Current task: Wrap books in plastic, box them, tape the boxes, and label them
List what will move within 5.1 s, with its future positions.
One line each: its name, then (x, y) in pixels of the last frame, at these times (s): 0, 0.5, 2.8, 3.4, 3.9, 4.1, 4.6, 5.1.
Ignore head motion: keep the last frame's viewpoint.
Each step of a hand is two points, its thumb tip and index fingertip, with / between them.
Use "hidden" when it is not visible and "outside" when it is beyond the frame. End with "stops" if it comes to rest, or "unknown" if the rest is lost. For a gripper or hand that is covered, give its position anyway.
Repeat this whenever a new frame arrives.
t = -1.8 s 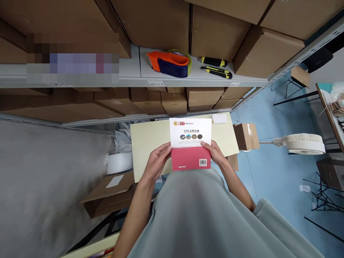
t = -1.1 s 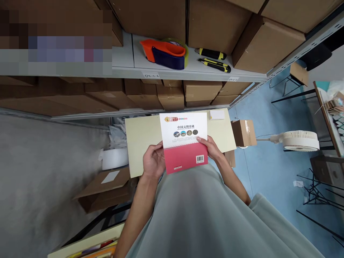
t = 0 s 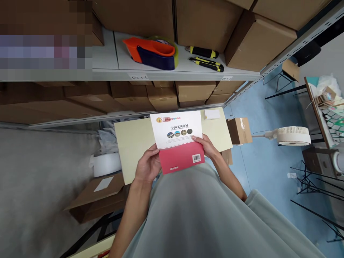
white and pink paperback book: (179, 141) (179, 138) (193, 136) (143, 145) (135, 139) stops
translucent plastic wrapping sheet: hidden hidden hidden (90, 164) (90, 164) (90, 164) (128, 165) (125, 171)
left hand: (160, 149)/(165, 144) (163, 146)/(162, 138) (205, 145)/(202, 144) (124, 156)/(125, 150) (116, 149)/(119, 145) (112, 156)/(114, 153) (119, 172)/(122, 172) (111, 183)/(112, 184)
right hand: (192, 137)/(187, 135) (190, 132)/(187, 130) (185, 132)/(177, 135) (155, 143)/(154, 138) unknown

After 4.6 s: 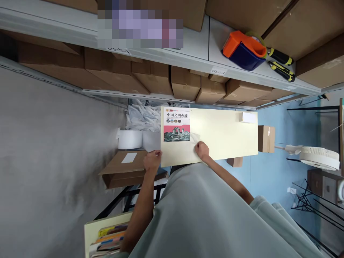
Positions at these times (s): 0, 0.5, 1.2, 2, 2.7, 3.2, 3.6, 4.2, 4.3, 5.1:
translucent plastic wrapping sheet: (177, 149) (185, 156) (243, 141) (212, 150) (187, 151) (181, 151) (187, 145) (199, 148) (197, 149) (195, 148)
left hand: (160, 153)/(161, 153) (161, 163)/(159, 163) (223, 146)/(221, 146) (174, 149)/(173, 148) (163, 144)/(161, 140) (153, 149)/(154, 144) (163, 144)/(162, 133) (177, 141)/(177, 141) (169, 143)/(171, 141) (163, 138)/(161, 137)
right hand: (197, 147)/(196, 147) (204, 155)/(204, 154) (255, 140)/(255, 139) (224, 137)/(222, 137) (201, 139)/(198, 138) (198, 143)/(197, 142) (202, 136)/(199, 131) (204, 142)/(200, 137) (205, 143)/(202, 139) (228, 139)/(227, 137)

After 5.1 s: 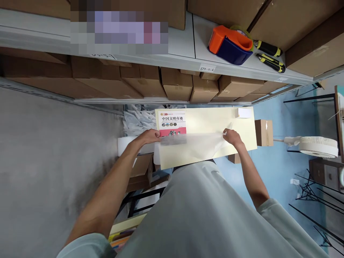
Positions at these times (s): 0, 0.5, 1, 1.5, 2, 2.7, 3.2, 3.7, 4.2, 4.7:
white and pink paperback book: (173, 128) (173, 128) (173, 128) (173, 128) (174, 127) (177, 126) (183, 126) (206, 117) (231, 138) (228, 136)
translucent plastic wrapping sheet: (192, 147) (200, 144) (215, 137) (219, 135) (205, 134) (201, 135) (212, 139) (220, 136) stops
left hand: (161, 141)/(159, 139) (166, 141)/(162, 139) (174, 138)/(171, 135) (195, 132)/(194, 131) (175, 127)/(170, 121) (170, 120)/(165, 119) (182, 121)/(178, 117) (205, 120)/(199, 114) (230, 136)/(226, 136) (224, 137)/(222, 136)
right hand: (226, 136)/(224, 134) (242, 142)/(241, 142) (251, 131)/(249, 130) (247, 127)/(245, 126) (216, 129)/(214, 127) (184, 140)/(187, 139) (183, 140)/(185, 140) (229, 143)/(229, 136) (242, 137)/(240, 136) (241, 137)/(239, 135)

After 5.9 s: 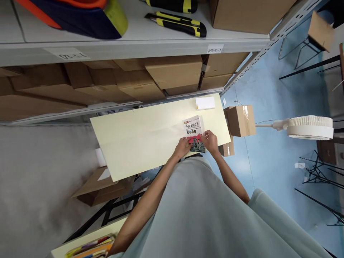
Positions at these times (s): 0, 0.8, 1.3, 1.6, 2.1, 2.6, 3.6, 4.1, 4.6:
white and pink paperback book: (194, 134) (173, 140) (175, 141) (177, 141) (169, 144) (147, 150) (159, 146) (200, 132) (190, 136)
translucent plastic wrapping sheet: (175, 138) (160, 143) (163, 145) (165, 144) (152, 147) (131, 153) (150, 147) (178, 138) (170, 142)
left hand: (192, 143)/(191, 137) (161, 145)/(162, 146) (163, 148)/(163, 145) (164, 148)/(161, 142) (166, 148)/(166, 142) unknown
right hand: (201, 135)/(204, 136) (185, 137)/(187, 136) (184, 139)/(186, 139) (185, 140)/(187, 139) (168, 147)/(171, 145) (159, 146)/(163, 145) (164, 144)/(165, 145) (204, 130)/(205, 131) (186, 138)/(189, 135)

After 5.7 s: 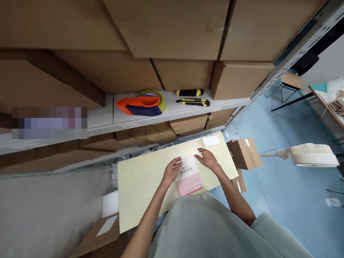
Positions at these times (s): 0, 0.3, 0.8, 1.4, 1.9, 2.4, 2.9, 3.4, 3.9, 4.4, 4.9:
translucent plastic wrapping sheet: (178, 180) (178, 180) (178, 180) (173, 183) (172, 184) (172, 186) (173, 186) (178, 184) (187, 178) stops
yellow and black striped utility knife: (194, 102) (194, 102) (190, 102) (184, 173) (177, 176) (174, 178) (176, 183) (181, 201) (184, 207) (193, 144) (184, 103)
left hand: (182, 161)/(182, 159) (188, 131)/(188, 126) (187, 128)/(187, 123) (167, 174)/(168, 174) (169, 170)/(167, 174) (170, 170)/(168, 173) (170, 170)/(168, 173) (170, 170)/(168, 172) (170, 172)/(169, 173) (173, 148)/(175, 147) (174, 154)/(176, 153)
right hand: (195, 156)/(196, 150) (197, 121)/(197, 114) (195, 108)/(194, 102) (185, 177)/(187, 171) (178, 180)/(180, 174) (178, 183)/(177, 176) (181, 191)/(179, 184) (186, 208)/(184, 200) (190, 213)/(186, 205) (197, 148)/(196, 140) (190, 105)/(190, 101)

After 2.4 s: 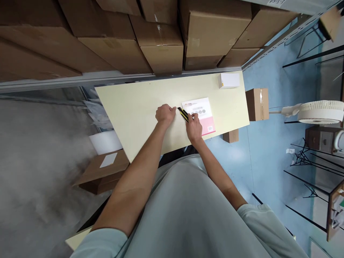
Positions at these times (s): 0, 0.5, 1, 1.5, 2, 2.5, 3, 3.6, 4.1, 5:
white and pink paperback book: (199, 118) (199, 118) (199, 118) (199, 118) (199, 118) (199, 118) (200, 117) (207, 113) (205, 110) (190, 120)
translucent plastic wrapping sheet: (182, 125) (182, 126) (187, 124) (199, 118) (199, 118) (199, 118) (201, 116) (208, 113) (206, 109) (191, 119)
yellow and black striped utility knife: (184, 115) (187, 122) (193, 139) (199, 144) (237, 56) outside outside stops
left hand: (176, 108)/(173, 111) (177, 108)/(173, 111) (176, 108)/(172, 111) (179, 109)/(176, 110) (218, 41)/(218, 44) (219, 56)/(217, 58) (190, 123)/(189, 122) (204, 122)/(200, 120) (211, 114)/(204, 112) (180, 121)/(178, 119)
right hand: (190, 121)/(187, 115) (193, 130)/(190, 123) (199, 145)/(195, 139) (206, 149)/(201, 142) (239, 66)/(240, 53) outside (211, 118)/(210, 115) (217, 114)/(218, 113) (210, 120)/(205, 112) (208, 114)/(200, 115)

